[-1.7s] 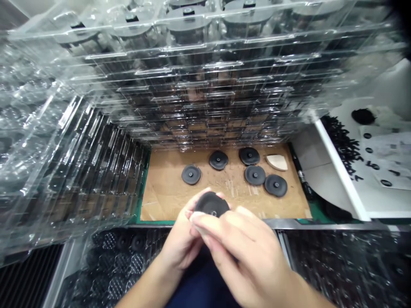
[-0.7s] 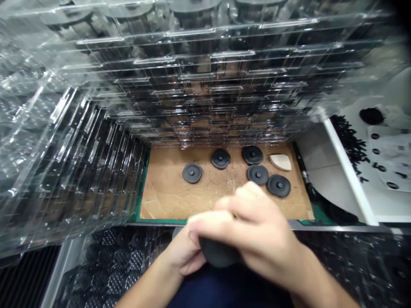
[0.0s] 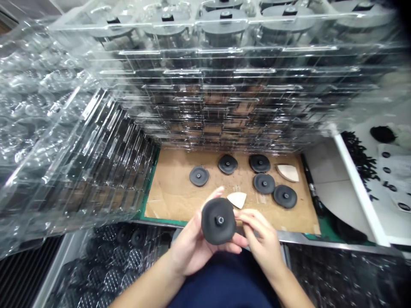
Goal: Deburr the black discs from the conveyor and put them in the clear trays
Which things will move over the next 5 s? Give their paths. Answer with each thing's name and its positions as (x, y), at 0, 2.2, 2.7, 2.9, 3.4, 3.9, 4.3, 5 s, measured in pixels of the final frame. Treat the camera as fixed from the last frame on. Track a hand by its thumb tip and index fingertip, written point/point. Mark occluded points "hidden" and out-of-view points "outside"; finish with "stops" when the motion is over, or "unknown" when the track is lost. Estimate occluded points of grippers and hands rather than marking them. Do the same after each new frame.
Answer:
white wedge-shaped pad: (237, 200) (237, 200) (237, 200) (237, 200) (237, 200) (231, 204) (207, 225) (228, 205)
black disc: hidden hidden hidden hidden (241, 245) (186, 191) (209, 205) (227, 239)
right hand: (247, 220)/(234, 220) (377, 185)/(343, 177) outside unknown

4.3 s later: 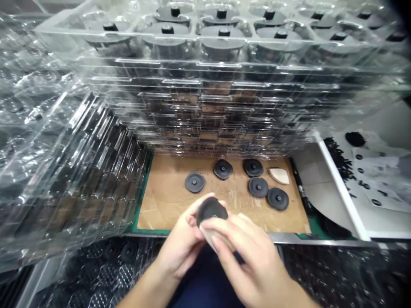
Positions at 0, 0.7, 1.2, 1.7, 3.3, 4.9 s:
white wedge-shaped pad: (211, 235) (228, 212) (235, 203) (231, 205) (233, 247) (232, 244)
black disc: (212, 215) (234, 250) (215, 225) (210, 210) (251, 276) (247, 264)
left hand: (217, 227)/(214, 195) (232, 239)/(236, 216) (202, 239)/(222, 203) (201, 212)/(210, 195) (252, 257)/(253, 232) (236, 253)/(246, 225)
right hand: (218, 231)/(203, 221) (231, 231)/(207, 236) (235, 197)/(227, 193) (234, 209)/(228, 199) (253, 238)/(225, 244) (261, 245)/(231, 250)

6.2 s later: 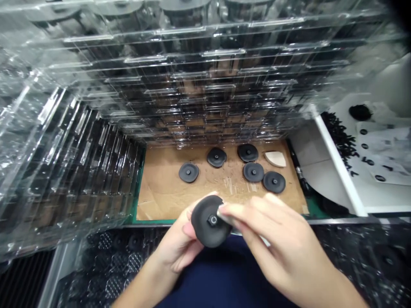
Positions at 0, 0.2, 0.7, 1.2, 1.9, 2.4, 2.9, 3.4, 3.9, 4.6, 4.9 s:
white wedge-shaped pad: (226, 216) (240, 194) (250, 204) (228, 232) (205, 247) (224, 211) (208, 193) (246, 194) (195, 259) (217, 206) (219, 199)
black disc: (211, 221) (206, 225) (218, 227) (207, 215) (199, 217) (204, 220) (209, 223) (210, 214) (210, 219) (210, 262) (201, 242)
left hand: (204, 230)/(220, 197) (189, 230)/(216, 196) (199, 235)/(224, 201) (200, 233)/(205, 188) (206, 226)/(204, 191) unknown
right hand: (243, 216)/(220, 211) (245, 197)/(232, 187) (253, 216)/(240, 200) (229, 232)/(215, 214) (203, 237)/(185, 231) (237, 216)/(219, 205) (224, 198)/(202, 198) (244, 197)/(234, 184) (212, 244)/(191, 234) (210, 227)/(187, 230) (228, 188)/(221, 185)

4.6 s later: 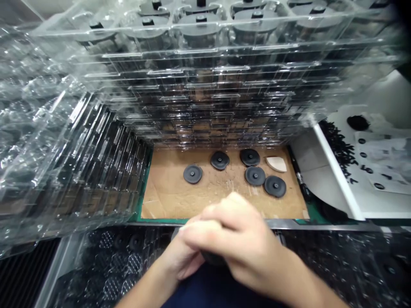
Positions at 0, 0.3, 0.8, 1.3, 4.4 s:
white wedge-shaped pad: (221, 203) (224, 197) (227, 191) stops
black disc: (215, 250) (207, 231) (216, 213) (227, 224) hidden
left hand: (212, 231)/(227, 217) (188, 219)/(222, 210) (208, 226)/(206, 181) (233, 238)/(225, 205) (247, 261)/(262, 235)
right hand: (217, 215)/(195, 219) (231, 188)/(224, 185) (245, 210)/(234, 207) (243, 232)/(234, 223) (240, 232)/(225, 225)

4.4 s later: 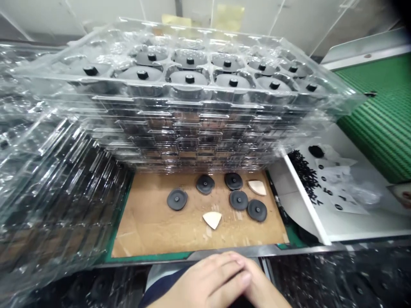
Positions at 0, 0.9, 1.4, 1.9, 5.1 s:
white wedge-shaped pad: (213, 220) (215, 249) (217, 286) (175, 288) (183, 264)
black disc: hidden (191, 258) (197, 271) (199, 264) hidden
left hand: (233, 307)/(246, 276) (187, 256)/(195, 220) (192, 294)/(203, 234) (201, 278)/(215, 253) unknown
right hand: (225, 273)/(210, 262) (207, 246)/(194, 232) (221, 287)/(204, 278) (199, 287)/(174, 285) (214, 264)/(188, 264)

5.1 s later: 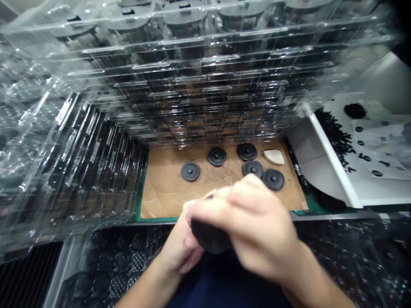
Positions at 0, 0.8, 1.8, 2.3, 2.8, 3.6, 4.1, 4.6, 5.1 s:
white wedge-shaped pad: (191, 205) (202, 207) (231, 198) (237, 197) (247, 195) (214, 243) (240, 220) (252, 213) (262, 208)
black disc: hidden (214, 213) (208, 221) (226, 245) (219, 244) (211, 219) (221, 226) (220, 221) (219, 215)
right hand: (224, 210)/(199, 212) (226, 219)/(206, 205) (234, 196)/(225, 190) (240, 235)/(210, 236) (253, 197)/(236, 189) (220, 244)/(200, 234) (247, 229)/(230, 217) (237, 219)/(213, 222) (255, 211)/(245, 199)

